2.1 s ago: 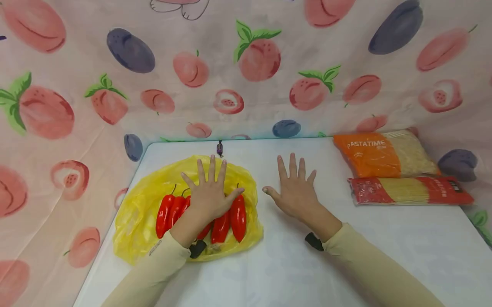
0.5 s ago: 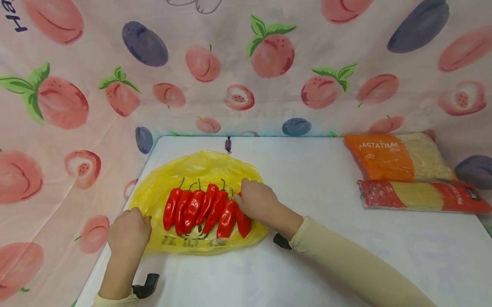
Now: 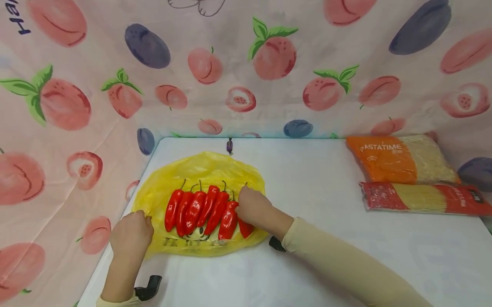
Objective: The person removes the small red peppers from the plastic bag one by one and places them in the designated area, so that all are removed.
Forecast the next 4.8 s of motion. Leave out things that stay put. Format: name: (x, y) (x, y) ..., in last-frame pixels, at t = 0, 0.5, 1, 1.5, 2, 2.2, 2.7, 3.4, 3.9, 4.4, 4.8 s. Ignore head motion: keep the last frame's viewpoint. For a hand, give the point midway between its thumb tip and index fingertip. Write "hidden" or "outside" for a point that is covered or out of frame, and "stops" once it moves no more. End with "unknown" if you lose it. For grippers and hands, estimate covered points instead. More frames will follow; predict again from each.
small red pepper: (245, 224) (243, 219) (250, 202) (272, 194) (270, 202) (270, 206) (269, 206) (268, 194) stops
right hand: (243, 203) (241, 196) (250, 187) (271, 182) (271, 188) (269, 190) (270, 191) (252, 180) (231, 188) (226, 196) (224, 200)

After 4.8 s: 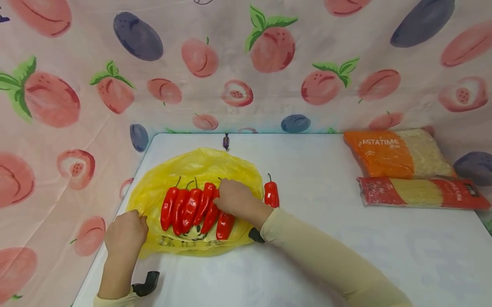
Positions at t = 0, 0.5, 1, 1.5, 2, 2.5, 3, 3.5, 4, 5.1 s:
small red pepper: (225, 223) (224, 225) (226, 223) (223, 219) (230, 208) (252, 197) (272, 193) (284, 194) (287, 207) (291, 196)
right hand: (222, 198) (224, 207) (223, 204) (221, 194) (226, 185) (250, 174) (272, 173) (282, 174) (282, 186) (269, 174)

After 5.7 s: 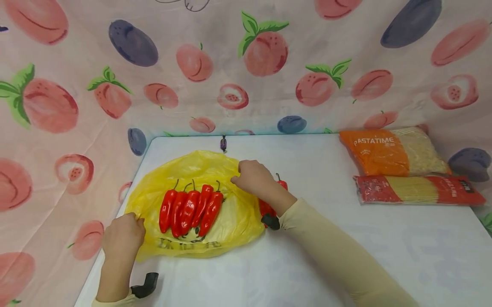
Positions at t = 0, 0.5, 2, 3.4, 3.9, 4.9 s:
small red pepper: (211, 213) (211, 213) (213, 222) (235, 198) (252, 189) (293, 187)
right hand: (238, 177) (224, 190) (211, 209) (232, 185) (251, 175) (288, 173)

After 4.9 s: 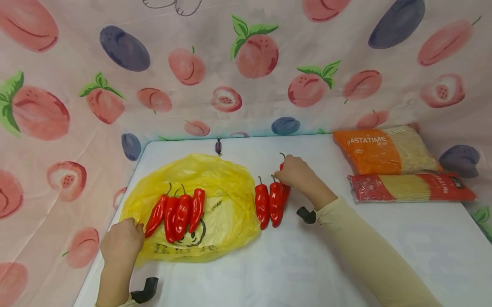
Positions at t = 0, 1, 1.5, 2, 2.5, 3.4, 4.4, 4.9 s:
small red pepper: (284, 188) (287, 201) (286, 197) stops
small red pepper without a stem: (197, 208) (197, 208) (197, 208) (197, 208) (197, 208) (197, 208) (195, 218) (196, 220)
right hand: (282, 174) (286, 189) (286, 181) (268, 175) (237, 178) (208, 195) (196, 202) (194, 205)

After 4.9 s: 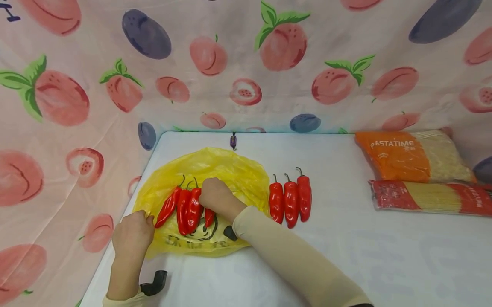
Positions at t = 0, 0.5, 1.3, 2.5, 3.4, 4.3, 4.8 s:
small red pepper without a stem: (209, 215) (211, 213) (231, 199) (280, 186) (314, 187) (321, 199) (320, 199)
right hand: (208, 200) (209, 198) (231, 186) (283, 175) (315, 178) (319, 188) (318, 189)

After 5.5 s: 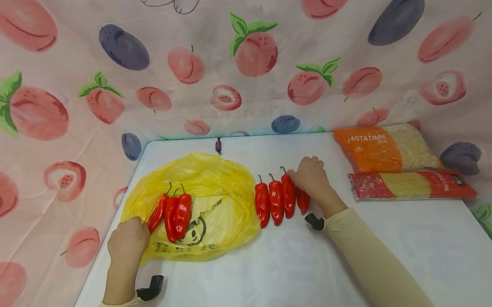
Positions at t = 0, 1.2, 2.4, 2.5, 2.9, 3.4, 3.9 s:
small red pepper: (183, 217) (183, 217) (183, 217) (183, 217) (180, 223) (187, 224) (191, 223)
right hand: (298, 172) (230, 175) (191, 202) (189, 202) (182, 206) (183, 209) (186, 208)

